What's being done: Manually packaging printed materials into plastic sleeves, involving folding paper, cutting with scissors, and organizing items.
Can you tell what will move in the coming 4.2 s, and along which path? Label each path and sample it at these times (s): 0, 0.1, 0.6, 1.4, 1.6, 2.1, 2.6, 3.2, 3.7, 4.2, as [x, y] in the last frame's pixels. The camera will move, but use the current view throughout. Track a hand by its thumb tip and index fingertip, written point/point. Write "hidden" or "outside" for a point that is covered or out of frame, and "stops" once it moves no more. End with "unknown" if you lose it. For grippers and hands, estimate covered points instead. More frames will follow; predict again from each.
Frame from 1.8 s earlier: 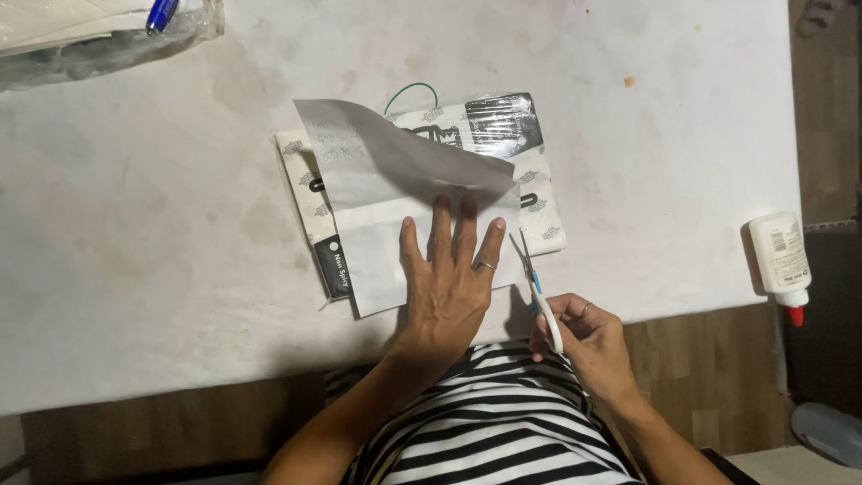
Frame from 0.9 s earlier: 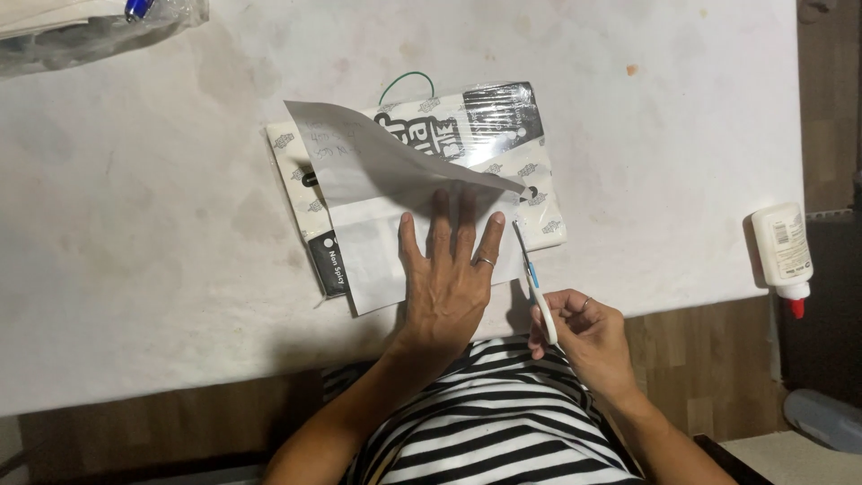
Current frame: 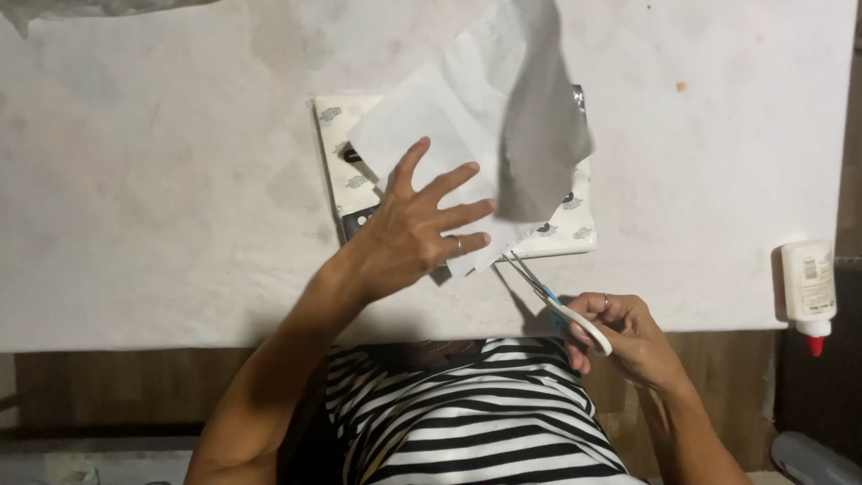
white paper sheet: [478, 135] [489, 132] [496, 136] [458, 112] [362, 109] [211, 84] [309, 86] [320, 105] [319, 120] [303, 22]
blue and white scissors: [554, 300] [546, 299] [524, 292] [572, 296] [596, 252] [430, 7] outside outside outside outside
clear plastic bag of papers and supplies: [81, 7] [81, 7] [81, 7] [81, 7] [81, 7] [81, 7] [81, 7] [81, 7] [81, 7] outside
left hand: [462, 234]/[485, 240] [454, 225]/[483, 240] [449, 235]/[484, 240] [394, 181]/[448, 173] [314, 107]/[320, 91] [164, 54]/[154, 10] [281, 68]/[263, 81] [346, 81]/[277, 49] [302, 93]/[280, 23] outside
right hand: [570, 331]/[570, 341] [562, 330]/[565, 339] [545, 320]/[543, 325] [589, 324]/[580, 309] [613, 284]/[607, 277] [453, 82]/[452, 59] [356, 20]/[375, 6] outside [354, 46]/[362, 25] outside

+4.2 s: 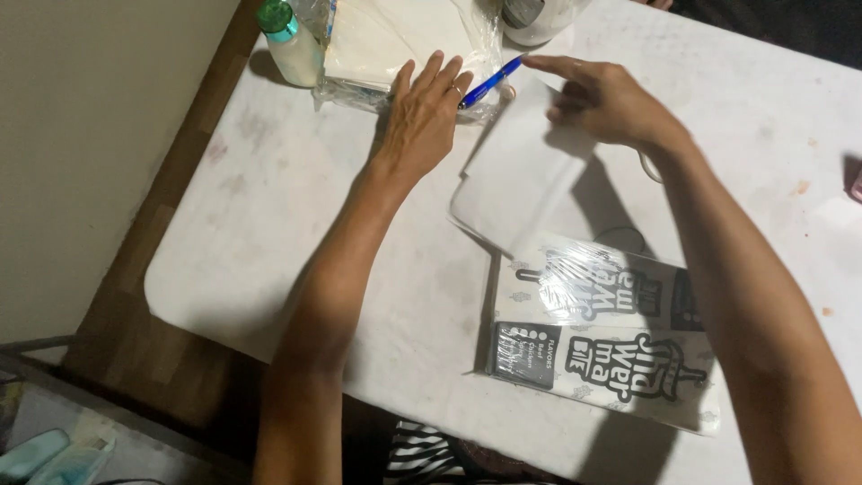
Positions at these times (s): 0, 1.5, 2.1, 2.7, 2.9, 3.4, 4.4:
white paper sheet: [523, 168] hidden [702, 122] [551, 207] [547, 242] [559, 234] [546, 232]
clear plastic bag of papers and supplies: [404, 54] [382, 192] [380, 216] [373, 240] [377, 239] [370, 249] [400, 239]
left hand: [437, 105]/[467, 74] [389, 128]/[415, 94] [466, 203]/[445, 198] [447, 194]/[449, 193] [450, 197]/[453, 186] [465, 201]/[461, 194] [456, 211]/[461, 177]

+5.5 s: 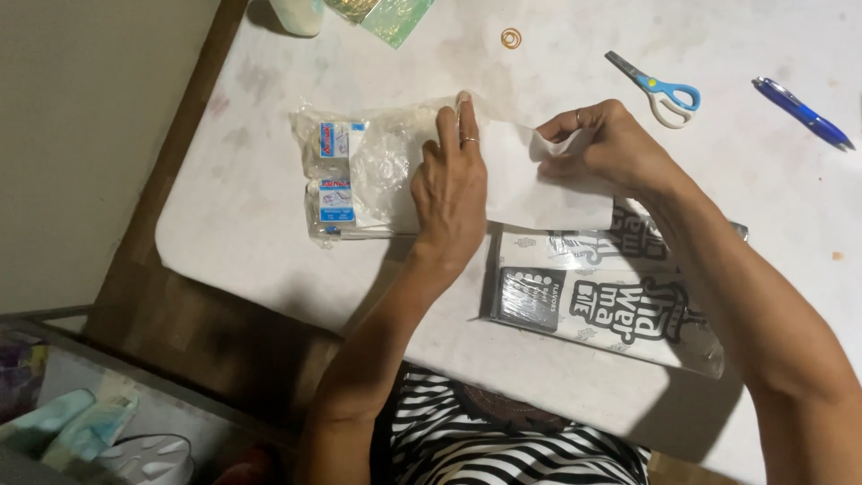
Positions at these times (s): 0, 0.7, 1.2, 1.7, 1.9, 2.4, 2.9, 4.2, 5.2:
white paper sheet: [532, 178] [528, 148] [483, 169] [456, 186] [452, 191] [489, 196] [443, 178] [378, 158] [387, 143]
clear plastic bag of papers and supplies: [397, 171] [424, 177] [429, 178] [412, 190] [408, 198] [431, 200] [418, 192] [370, 147] [372, 153]
left hand: [456, 151]/[458, 98] [536, 157]/[524, 148] [557, 146]/[547, 113] [561, 174]/[551, 135] [541, 185]/[539, 167] [435, 168]/[415, 138] [519, 259]/[472, 180] [294, 58]/[285, 95] [427, 228]/[367, 131]
right hand: [542, 183]/[540, 148] [555, 149]/[541, 120] [557, 140]/[542, 118] [544, 176]/[512, 151] [556, 202]/[502, 170] [533, 220]/[484, 148] [483, 173]/[461, 147] [411, 159]/[428, 73] [439, 109]/[444, 103]

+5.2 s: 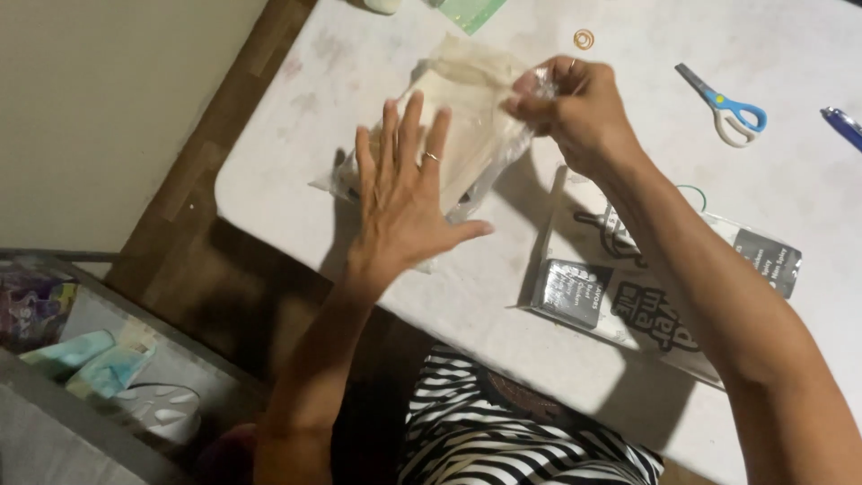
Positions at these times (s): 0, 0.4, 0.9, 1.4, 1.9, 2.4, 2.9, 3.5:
white paper sheet: [451, 128] [423, 69] [446, 68] [398, 103] [417, 120] stops
clear plastic bag of papers and supplies: [438, 135] [410, 92] [438, 99] [375, 130] [388, 139] stops
plastic-wrapped pack of printed shawarma wrappers: [660, 279] [660, 279] [660, 279] [660, 279] [660, 279] [680, 297] [717, 321] [674, 283]
green rubber band: [688, 199] [688, 199] [688, 199] [688, 199] [707, 190] [629, 95] [591, 70] [591, 70]
left hand: [481, 216]/[440, 112] [366, 152]/[358, 134] [426, 148]/[405, 145] [352, 159]/[341, 147] [545, 167]/[549, 133] [626, 270]/[597, 213] [647, 322]/[634, 303] [662, 259]/[673, 176]
right hand: [514, 100]/[522, 93] [504, 106]/[552, 3] [468, 158]/[481, 139] [637, 77]/[639, 65] [712, 183]/[704, 180] [667, 66]/[685, 65] [724, 210]/[677, 181] [713, 282]/[704, 198]

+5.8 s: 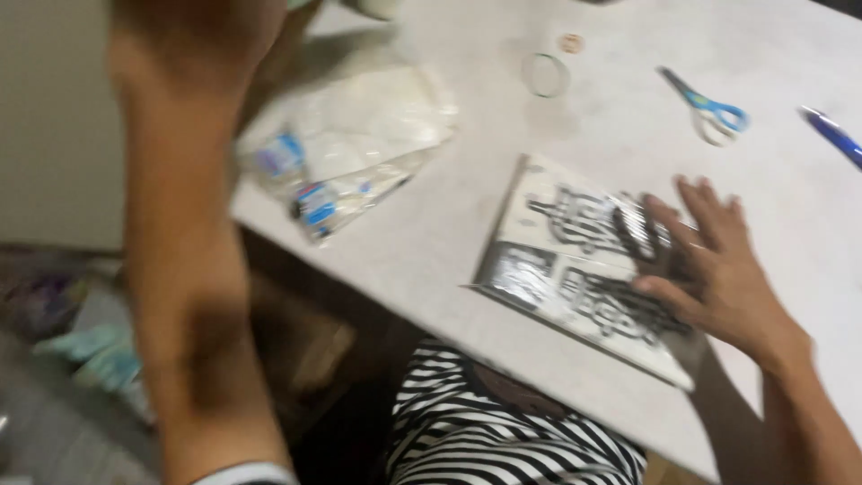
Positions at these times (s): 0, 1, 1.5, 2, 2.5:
left hand: outside/[280, 20] [572, 266]/[579, 199] [546, 222]/[549, 205] [609, 365]/[646, 263] [587, 335]/[626, 318]
right hand: [641, 288]/[650, 205] [622, 300]/[650, 219] [795, 218]/[794, 203] [811, 242]/[814, 228] [727, 279]/[724, 274]

